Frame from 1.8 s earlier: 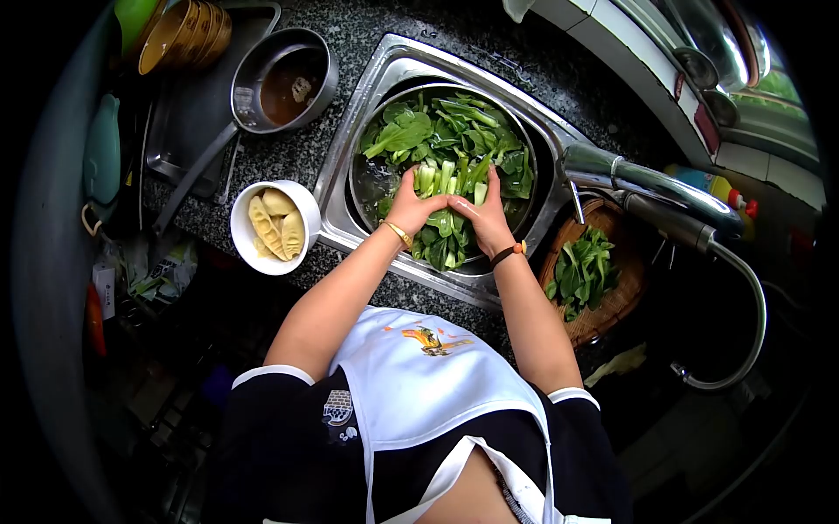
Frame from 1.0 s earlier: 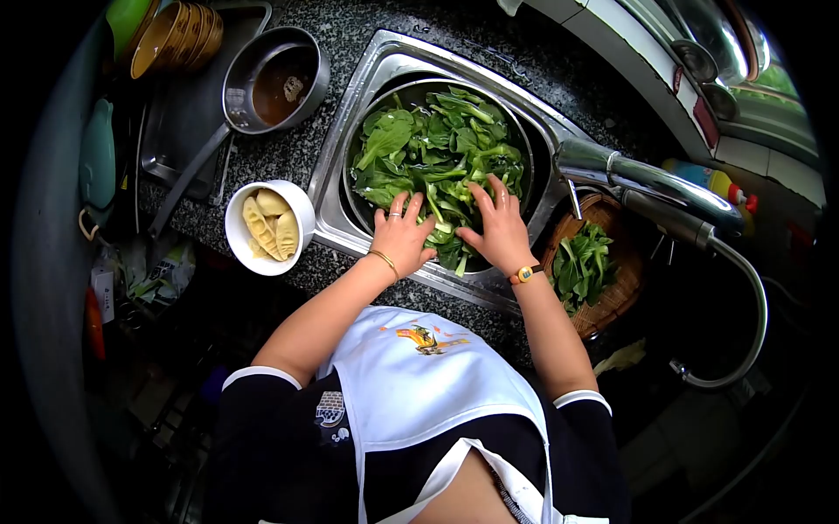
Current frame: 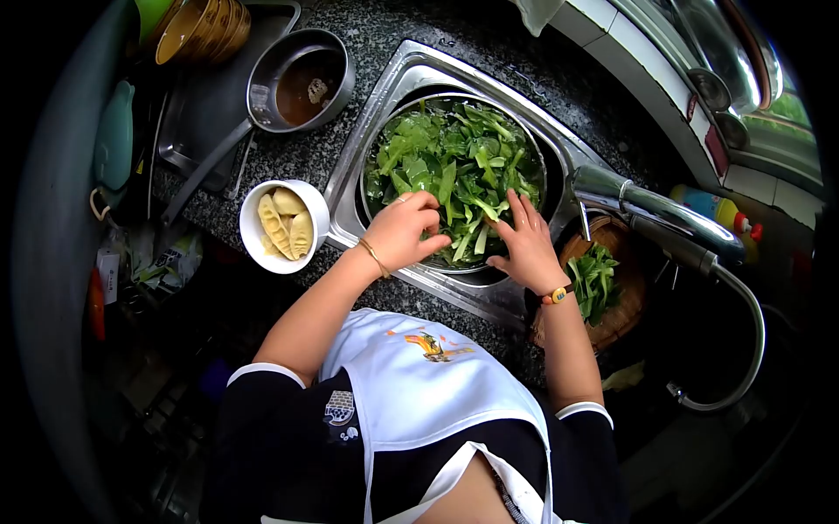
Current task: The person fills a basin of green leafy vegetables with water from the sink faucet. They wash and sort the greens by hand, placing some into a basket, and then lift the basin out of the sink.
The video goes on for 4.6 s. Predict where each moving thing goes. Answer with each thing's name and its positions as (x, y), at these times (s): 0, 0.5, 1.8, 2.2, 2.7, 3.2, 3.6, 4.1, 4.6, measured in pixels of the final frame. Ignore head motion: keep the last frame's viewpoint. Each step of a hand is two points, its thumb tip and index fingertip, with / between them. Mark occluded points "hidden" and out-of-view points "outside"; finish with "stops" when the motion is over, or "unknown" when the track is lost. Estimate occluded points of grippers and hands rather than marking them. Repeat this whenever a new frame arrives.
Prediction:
broad green leaf: hidden (461, 184) (475, 203) hidden hidden hidden hidden hidden hidden
small bunch of green leaves: hidden hidden hidden hidden hidden hidden (496, 211) (488, 209) (520, 220)
left hand: (437, 238)/(427, 228) (435, 146)/(428, 132) (477, 195)/(485, 195) (476, 152)/(463, 158) (454, 168)/(450, 165) (422, 158)/(434, 161) (444, 213)/(428, 210) (447, 201)/(443, 194) (456, 225)/(450, 192)
right hand: (495, 259)/(493, 222) (478, 198)/(483, 194) (497, 180)/(492, 185) (493, 183)/(492, 179) (467, 200)/(480, 190) (479, 229)/(485, 210) (477, 230)/(484, 219) (471, 223)/(477, 216) (498, 222)/(492, 223)

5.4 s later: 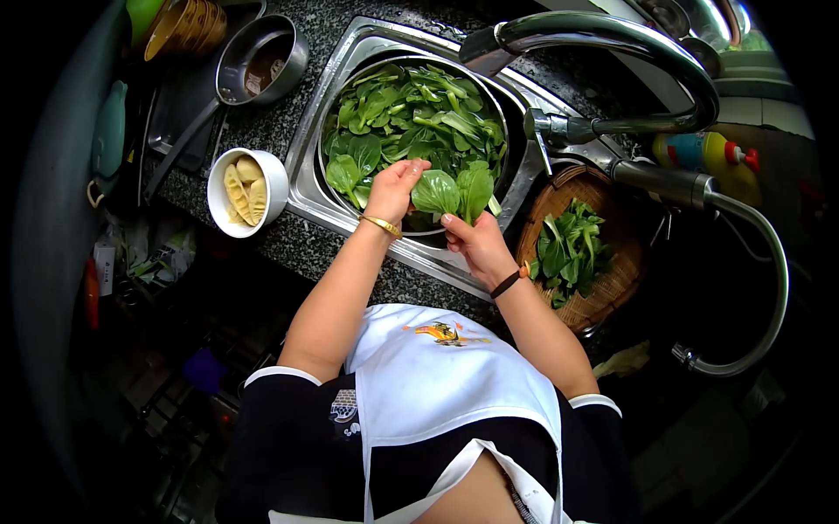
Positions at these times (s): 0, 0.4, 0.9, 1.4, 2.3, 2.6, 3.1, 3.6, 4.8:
small bunch of green leaves: (455, 193) (570, 223) stops
large bunch of bok choy leaves: hidden hidden (423, 192) (451, 195) (477, 175) (489, 173) (472, 199) (460, 195) (465, 205)
left hand: (418, 159)/(426, 165) (418, 181)/(401, 173) (426, 200)/(423, 206) (436, 192)/(430, 172) (444, 195)/(428, 195) (418, 188)/(418, 185) (427, 180)/(428, 172) (430, 182)/(430, 171) (451, 168)/(452, 150)
right hand: (446, 216)/(449, 217) (579, 251)/(607, 234) (433, 199)/(424, 205) (449, 219)/(450, 217) (487, 197)/(503, 166) (484, 183)/(489, 169) (472, 215)/(470, 205) (471, 203)/(463, 205) (472, 219)/(467, 211)

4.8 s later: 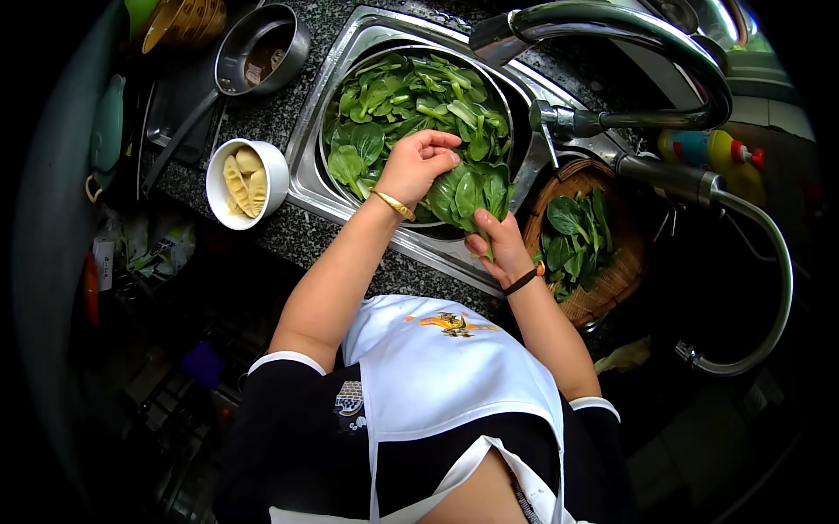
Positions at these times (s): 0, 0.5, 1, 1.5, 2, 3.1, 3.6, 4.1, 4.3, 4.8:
large bunch of bok choy leaves: (469, 196) (472, 197) (473, 206) (483, 201) (493, 211) (556, 212) (494, 202) (498, 192) (555, 226) (558, 256)
left hand: (456, 159)/(457, 141) (451, 158)/(455, 147) (456, 169)/(460, 151) (445, 140)/(443, 125) (462, 196)/(467, 169) (453, 204)/(455, 195) (435, 173)/(434, 169) (472, 239)/(476, 231) (464, 231)/(466, 223) (468, 219)/(468, 214)
right hand: (477, 211)/(471, 203) (470, 209)/(468, 203) (472, 219)/(472, 213) (489, 221)/(487, 213) (498, 229)/(495, 218) (554, 236)/(546, 224) (482, 219)/(475, 217) (489, 212)/(482, 204) (542, 254)/(553, 225) (572, 228)/(577, 214)

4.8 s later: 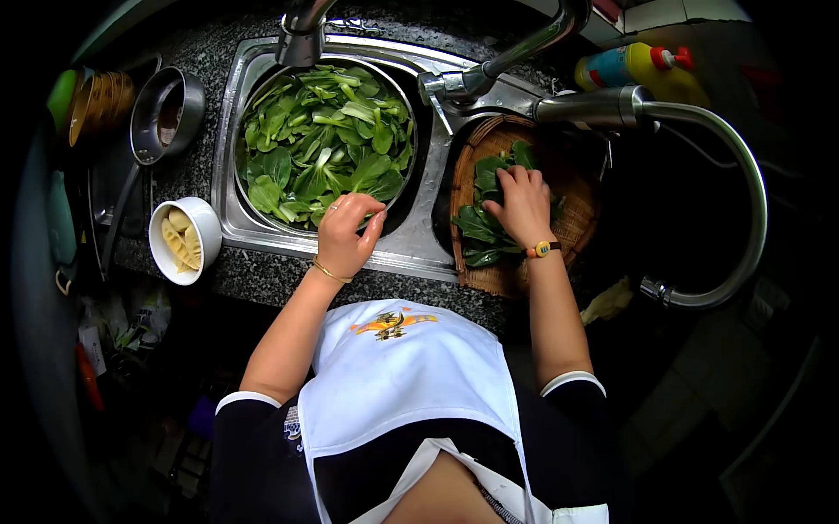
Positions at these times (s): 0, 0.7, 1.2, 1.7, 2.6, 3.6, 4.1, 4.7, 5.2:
handful of bok choy sprigs: hidden (372, 181) (377, 176) (374, 181) (346, 173) (351, 184) (375, 168) (374, 164) (351, 171)
left hand: (380, 214)/(378, 209) (346, 195)/(346, 187) (365, 195)/(353, 193) (361, 205)/(351, 201) (343, 210)/(342, 204) (308, 181)/(312, 172) (319, 174)/(322, 169) (317, 177)/(316, 172) (337, 183)/(333, 169)
right hand: (499, 191)/(500, 175) (551, 197)/(561, 174) (408, 192)/(403, 184) (391, 209)/(385, 204) (341, 180)/(357, 174) (351, 191)/(352, 186) (369, 170)/(370, 165) (372, 168)/(369, 167) (347, 170)/(343, 171)

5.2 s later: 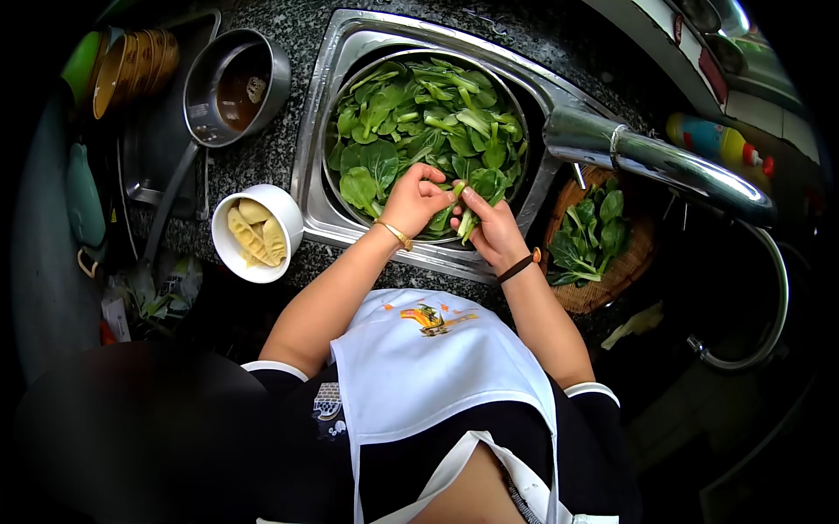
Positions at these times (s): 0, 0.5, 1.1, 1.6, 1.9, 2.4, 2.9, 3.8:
handful of bok choy sprigs: (480, 196) (495, 197) (484, 196) (479, 206) (465, 205) (484, 209) (601, 223) (601, 223)
left hand: (450, 197)/(444, 179) (451, 197)/(451, 182) (462, 188)/(462, 182) (446, 171)/(459, 171) (452, 189)/(456, 178) (451, 165)/(450, 159) (451, 138)/(468, 123) (440, 211)/(439, 194)
right hand: (467, 189)/(459, 186) (480, 189)/(478, 185) (468, 199)/(476, 195) (484, 212)/(485, 193) (488, 217)/(479, 204) (510, 222)/(505, 208) (557, 198)/(571, 179) (491, 179)/(489, 158)

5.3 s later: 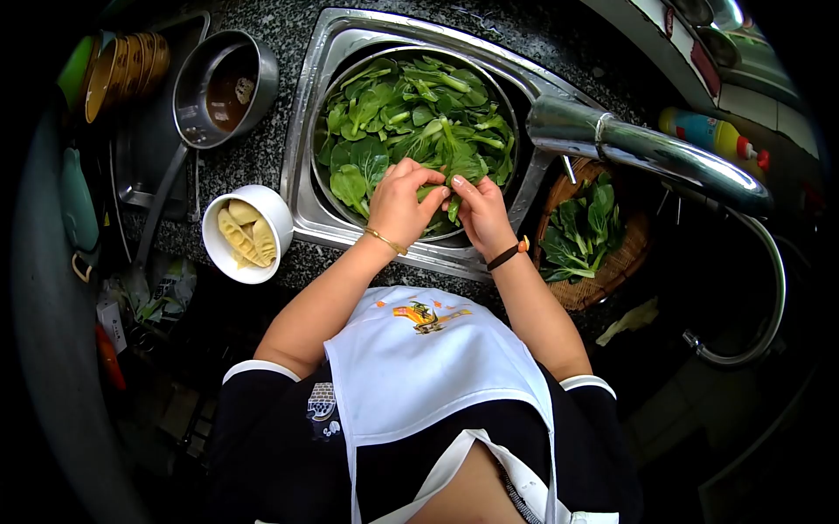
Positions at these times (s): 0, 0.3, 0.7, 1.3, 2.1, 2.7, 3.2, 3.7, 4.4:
long-stemmed bok choy sprigs: (458, 173) (457, 173) (476, 151) (463, 168) (521, 208) (590, 223) stops
bok choy sprig: hidden hidden hidden hidden hidden (449, 167) (440, 171) (447, 176) (404, 144)
broad green leaf: hidden hidden hidden hidden hidden hidden hidden (487, 134) (465, 142)
left hand: (440, 190)/(435, 180) (441, 183)/(440, 180) (420, 143)/(414, 131) (423, 148)/(412, 142) (417, 187)/(423, 181) (423, 148)/(418, 151) (397, 176)/(410, 179) (431, 200)/(426, 182) (407, 173)/(408, 152)
right hand: (455, 177)/(447, 176) (456, 177)/(457, 167) (461, 152)/(474, 137) (454, 155)/(454, 152) (511, 190)/(512, 188) (528, 206)/(534, 188) (438, 172)/(440, 162) (475, 147)/(485, 134) (472, 146)/(465, 137)

